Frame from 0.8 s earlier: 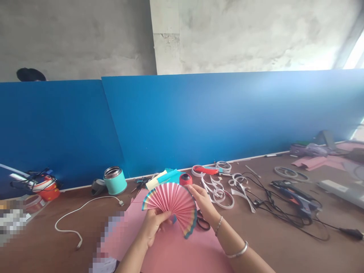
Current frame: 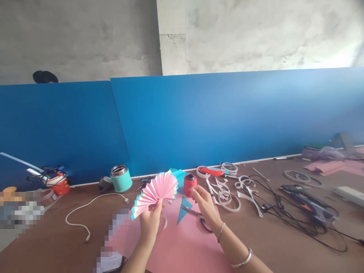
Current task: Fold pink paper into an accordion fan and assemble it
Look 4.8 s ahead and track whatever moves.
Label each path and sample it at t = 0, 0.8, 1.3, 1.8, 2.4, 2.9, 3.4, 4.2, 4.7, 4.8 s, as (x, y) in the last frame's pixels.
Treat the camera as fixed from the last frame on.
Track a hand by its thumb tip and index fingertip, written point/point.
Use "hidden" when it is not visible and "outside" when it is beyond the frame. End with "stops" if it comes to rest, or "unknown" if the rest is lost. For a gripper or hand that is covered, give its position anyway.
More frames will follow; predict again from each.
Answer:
pink pleated paper fan: (156, 193) (175, 213) (174, 212) (178, 207) (176, 210) (178, 211) (181, 205) (181, 214) (181, 218) (182, 219)
left hand: (161, 199)/(162, 204) (166, 206)/(169, 202) (164, 209)/(170, 202) (162, 199)/(165, 196) (168, 199)/(168, 208) (170, 200)/(170, 209) (176, 210)/(168, 194) (161, 202)/(165, 204) (165, 207)/(168, 212) (171, 210)/(170, 212)
right hand: (192, 188)/(190, 195) (183, 204)/(180, 192) (194, 189)/(191, 187) (192, 191)/(190, 192) (192, 195)/(188, 195) (193, 192)/(189, 192) (196, 191)/(193, 190) (194, 193)/(191, 193) (195, 199)/(189, 199) (195, 199)/(189, 200)

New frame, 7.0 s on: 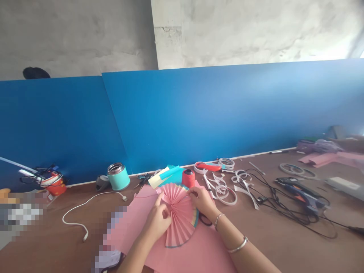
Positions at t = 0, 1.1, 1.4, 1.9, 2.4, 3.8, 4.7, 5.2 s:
pink pleated paper fan: (177, 213) (172, 218) (173, 219) (171, 219) (171, 219) (169, 215) (169, 206) (169, 207)
left hand: (165, 217)/(168, 219) (156, 213)/(159, 215) (156, 213)/(159, 215) (156, 212)/(159, 215) (156, 212)/(159, 215) (155, 209)/(159, 213) (155, 200)/(160, 202) (155, 201)/(159, 204)
right hand: (193, 195)/(187, 196) (188, 219)/(186, 206) (188, 218)/(185, 206) (185, 217)/(182, 211) (184, 219)/(183, 212) (183, 205)/(179, 205) (186, 195)/(181, 199) (186, 196)/(180, 197)

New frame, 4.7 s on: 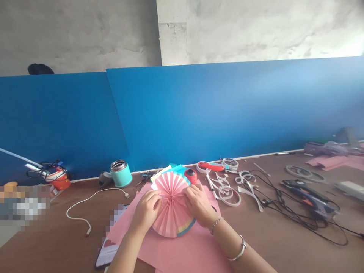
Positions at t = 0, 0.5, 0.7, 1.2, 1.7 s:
pink pleated paper fan: (172, 205) (172, 206) (171, 211) (171, 224) (165, 216)
left hand: (157, 198)/(163, 201) (157, 200)/(162, 203) (161, 201)/(164, 197) (169, 205)/(172, 209) (160, 200)/(163, 203)
right hand: (189, 195)/(184, 198) (188, 195)/(182, 196) (186, 198)/(179, 200) (182, 203)/(175, 204) (188, 193)/(185, 193)

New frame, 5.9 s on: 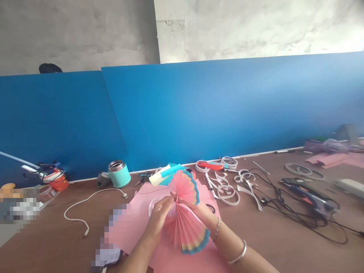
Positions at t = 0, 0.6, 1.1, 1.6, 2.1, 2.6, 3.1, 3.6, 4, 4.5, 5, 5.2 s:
pink pleated paper fan: (183, 212) (174, 202) (168, 195) (164, 197) (167, 204) (165, 207) (163, 208) (163, 212) (161, 219) (162, 222) stops
left hand: (173, 198)/(179, 199) (173, 199)/(173, 200) (166, 194)/(166, 194) (160, 193)/(162, 195) (163, 198)/(164, 202) (163, 198)/(163, 204) (162, 198)/(163, 204) (161, 201)/(159, 210) (163, 206)/(165, 205) (166, 208)/(169, 210) (164, 210)/(166, 213) (164, 212)/(167, 214)

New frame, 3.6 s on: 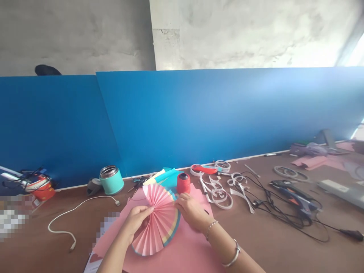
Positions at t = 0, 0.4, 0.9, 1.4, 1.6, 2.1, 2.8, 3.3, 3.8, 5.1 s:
pink pleated paper fan: (157, 218) (155, 226) (156, 229) stops
white tape roll: (222, 199) (222, 199) (222, 199) (222, 199) (222, 199) (222, 199) (210, 178) (170, 198) (176, 199) (206, 202)
left hand: (156, 207)/(154, 217) (157, 212)/(160, 211) (160, 214)/(164, 216) (159, 216)/(161, 219) (158, 218)/(161, 220) (158, 218)/(161, 221) (159, 206)/(163, 203) (159, 203)/(161, 190) (159, 203)/(162, 202) (165, 205)/(166, 205)
right hand: (178, 202)/(178, 210) (175, 209)/(176, 216) (175, 209)/(174, 216) (175, 210)/(176, 218) (176, 211)/(176, 218) (176, 212)/(176, 220) (207, 184)/(205, 185) (176, 213)/(172, 217) (174, 208)/(179, 217) (182, 202)/(180, 199)

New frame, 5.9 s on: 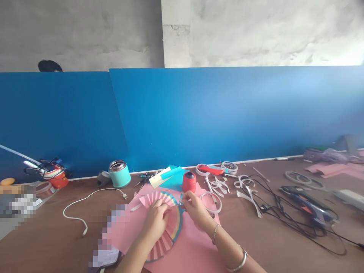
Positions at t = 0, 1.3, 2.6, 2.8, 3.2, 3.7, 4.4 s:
left hand: (164, 213)/(172, 212) (162, 209)/(169, 206) (159, 212)/(167, 204) (159, 211)/(167, 204) (157, 212)/(167, 204) (157, 212)/(167, 204) (163, 212)/(169, 205)
right hand: (183, 200)/(184, 203) (179, 210)/(176, 213) (177, 207)/(173, 212) stops

